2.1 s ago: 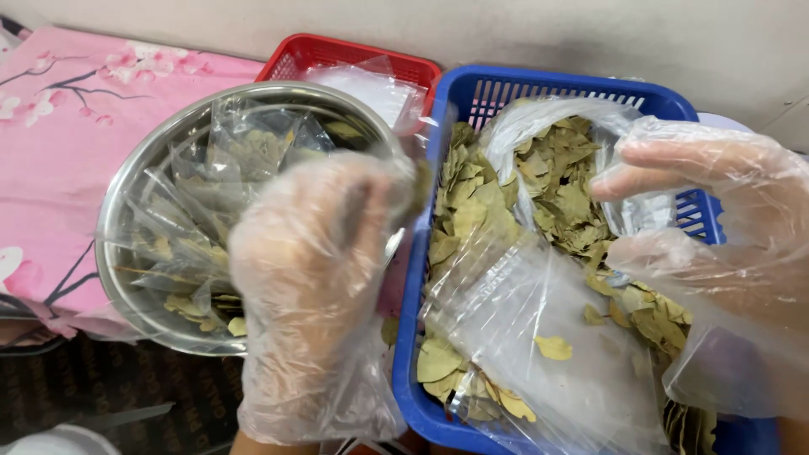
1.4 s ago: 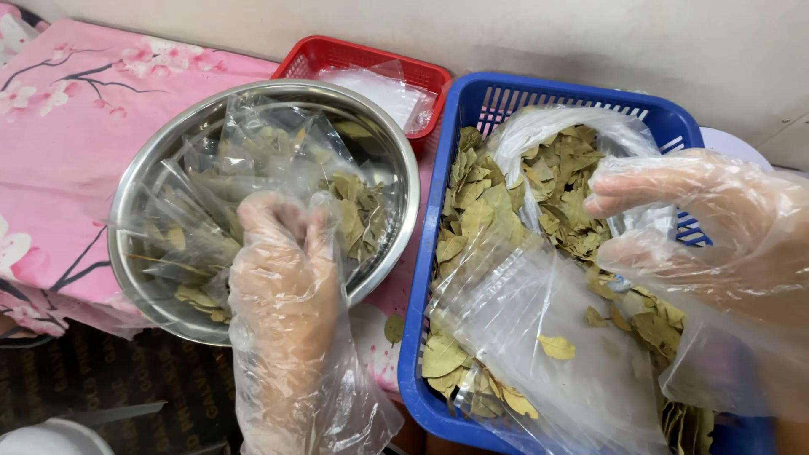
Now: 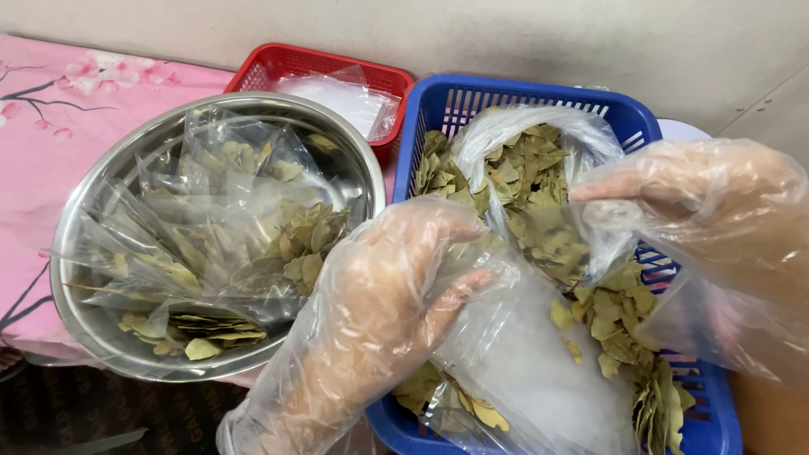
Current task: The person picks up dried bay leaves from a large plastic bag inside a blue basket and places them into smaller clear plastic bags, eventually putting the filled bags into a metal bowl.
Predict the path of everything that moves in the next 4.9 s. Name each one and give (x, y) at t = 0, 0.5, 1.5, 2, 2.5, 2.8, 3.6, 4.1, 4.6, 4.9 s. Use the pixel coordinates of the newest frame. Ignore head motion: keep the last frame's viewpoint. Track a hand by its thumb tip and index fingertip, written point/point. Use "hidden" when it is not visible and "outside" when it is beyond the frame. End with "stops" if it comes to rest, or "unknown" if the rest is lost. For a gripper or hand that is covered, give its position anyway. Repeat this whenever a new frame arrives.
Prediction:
small clear plastic bag: (541, 243) (540, 208) (548, 196) (560, 240) (538, 249) (539, 222) (537, 211) (522, 202) (538, 214) (543, 205)
left hand: (488, 271)/(470, 229) (472, 227)/(489, 231) (475, 204)/(461, 163) (565, 222)/(567, 181) (515, 226)/(507, 229) (504, 208)/(490, 214) (486, 202)/(471, 217) (480, 205)/(464, 213) (490, 225)/(475, 221) (490, 216)/(471, 217)
right hand: (622, 210)/(594, 187) (625, 220)/(627, 235) (621, 191)/(621, 211) (560, 236)/(569, 288) (551, 301)/(588, 239) (543, 243)/(551, 198) (554, 225)/(565, 224) (553, 253)/(531, 202) (575, 286)/(536, 257) (595, 253)/(557, 233)

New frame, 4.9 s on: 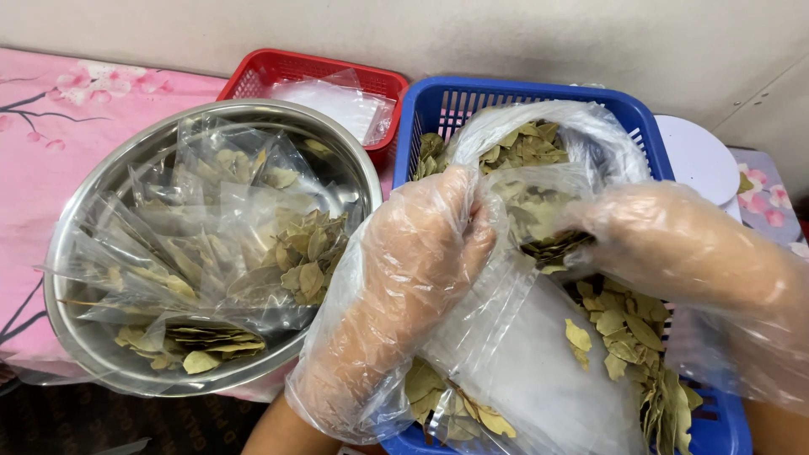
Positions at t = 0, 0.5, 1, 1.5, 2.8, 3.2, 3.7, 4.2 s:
small clear plastic bag: (537, 205) (537, 203) (536, 206) (537, 202) (542, 205) (527, 201) stops
bunch of dried bay leaves: (559, 248) (666, 231) (567, 245) (566, 231) (539, 211) (524, 211) (519, 206) (519, 205)
left hand: (484, 218)/(465, 219) (484, 222)/(464, 213) (510, 246)/(491, 254) (497, 242)/(478, 270) (489, 230)/(478, 248) (487, 238)/(478, 254) stops
right hand: (592, 251)/(553, 231) (653, 248)/(631, 210) (597, 247)/(582, 212) (583, 215)/(570, 193) (610, 234)/(612, 183) (554, 257)/(537, 179) (587, 245)/(558, 234) (673, 216)/(644, 174)

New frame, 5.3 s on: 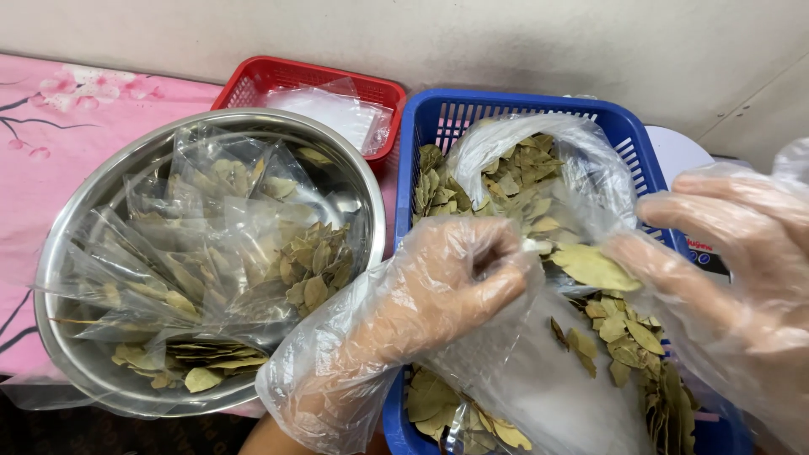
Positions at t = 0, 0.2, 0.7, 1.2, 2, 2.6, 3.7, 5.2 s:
small clear plastic bag: (546, 221) (547, 233) (556, 243) (578, 253) (557, 294) (573, 274) (556, 262) (281, 253)
small bunch of dried bay leaves: (592, 265) (564, 259) (564, 240) hidden hidden hidden hidden hidden
left hand: (514, 268)/(496, 289) (513, 283)/(503, 300) (522, 271)/(487, 288) (536, 235)/(512, 221) (544, 268)/(554, 243) (542, 244)/(546, 258) (534, 243)/(551, 241) (298, 270)/(279, 276)
right hand: (634, 258)/(612, 237) (604, 240)/(576, 228) (584, 255)/(648, 224) (654, 260)/(626, 229) (625, 244)/(586, 245) (639, 234)/(615, 167) (672, 233)/(666, 248) (615, 237)/(610, 226)

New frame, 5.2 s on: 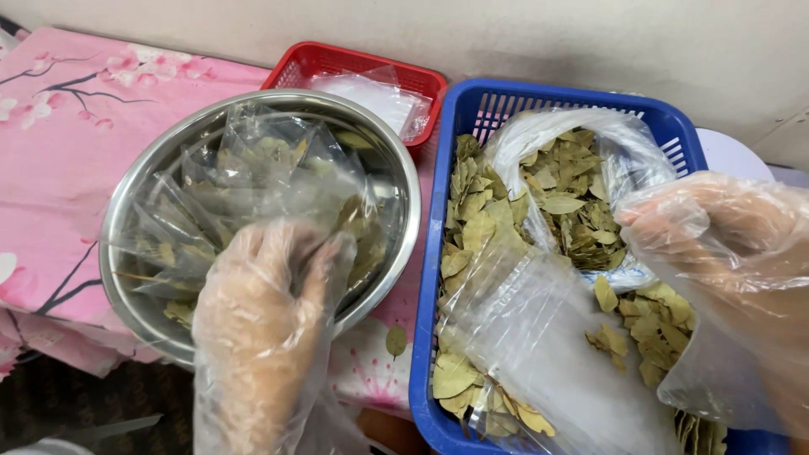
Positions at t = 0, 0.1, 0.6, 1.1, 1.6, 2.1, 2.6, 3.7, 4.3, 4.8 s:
small clear plastic bag: (322, 227) (325, 232) (321, 248) stops
small clear plastic bag: hidden hidden hidden hidden (548, 306) (589, 249) (595, 222) (578, 275) (591, 260) (580, 247)
left hand: (337, 245)/(318, 250) (333, 264)/(320, 270) (289, 269)/(273, 277) (407, 317)/(345, 302) (568, 356)/(544, 315) (556, 325)/(542, 245) (536, 270)/(534, 215) (504, 285)/(533, 243) (501, 283)/(546, 248) (528, 241)/(556, 190)
right hand: (655, 238)/(650, 227) (654, 242)/(647, 229) (624, 235)/(638, 243) (634, 254)/(614, 218) (567, 320)/(574, 284) (659, 225)/(660, 220) (667, 198)/(679, 163) (682, 262)/(668, 252) (710, 229)/(675, 255) (628, 255)/(646, 283)

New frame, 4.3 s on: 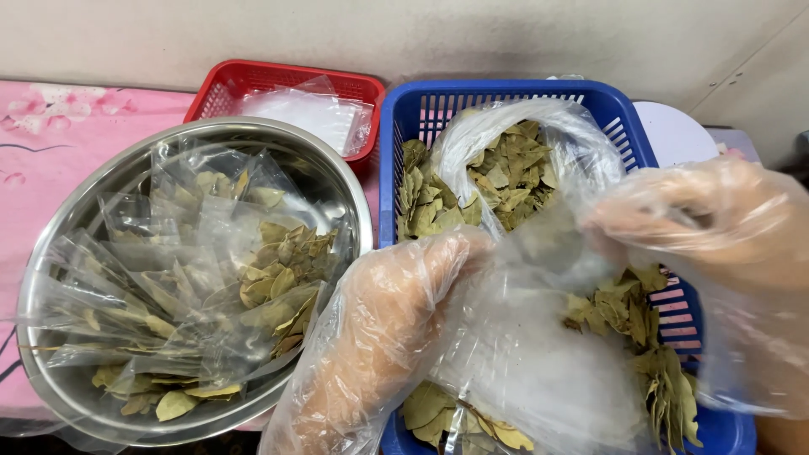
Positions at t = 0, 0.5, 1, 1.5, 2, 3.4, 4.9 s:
small clear plastic bag: (541, 259) (529, 246) (533, 236) (556, 262) (546, 323) (575, 361) (527, 297)
left hand: (454, 296)/(492, 256) (478, 247)/(494, 195) (516, 256)/(502, 208) (527, 269)/(551, 265) (546, 300)/(544, 264) (534, 352)/(556, 344) (490, 263)/(540, 260)
right hand: (649, 214)/(623, 240) (578, 246)/(599, 270) (591, 284)/(579, 258) (615, 283)/(607, 198) (565, 330)/(618, 298) (571, 337)/(584, 318) (545, 256)/(538, 227)

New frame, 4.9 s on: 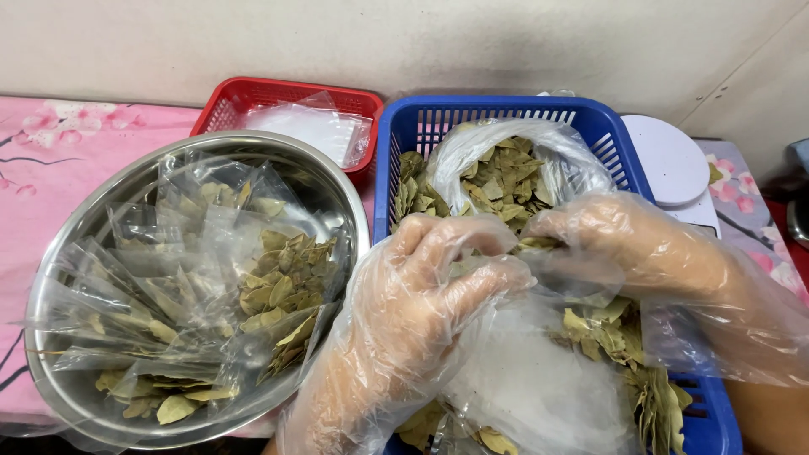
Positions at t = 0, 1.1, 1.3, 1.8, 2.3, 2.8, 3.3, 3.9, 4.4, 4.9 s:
bunch of dried bay leaves: (538, 240) (594, 197) (637, 180) (542, 244) (526, 250) (533, 257) (535, 273) (512, 316) (518, 313) (521, 307)
left hand: (478, 271)/(524, 268) (486, 256)/(522, 266) (476, 256)/(518, 272) (480, 260)/(494, 257) (480, 251)/(491, 260) (471, 258)/(505, 264) (487, 262)/(508, 272) (475, 257)/(509, 262) (447, 264)/(497, 267) (459, 254)/(502, 264)
right hand: (537, 266)/(531, 238) (597, 204)/(600, 197) (674, 180)/(653, 175) (553, 267)/(562, 222) (568, 254)/(560, 233) (559, 248)/(582, 257) (562, 225)/(540, 197) (540, 275)/(527, 271) (543, 261)/(517, 220) (542, 249)/(538, 249)

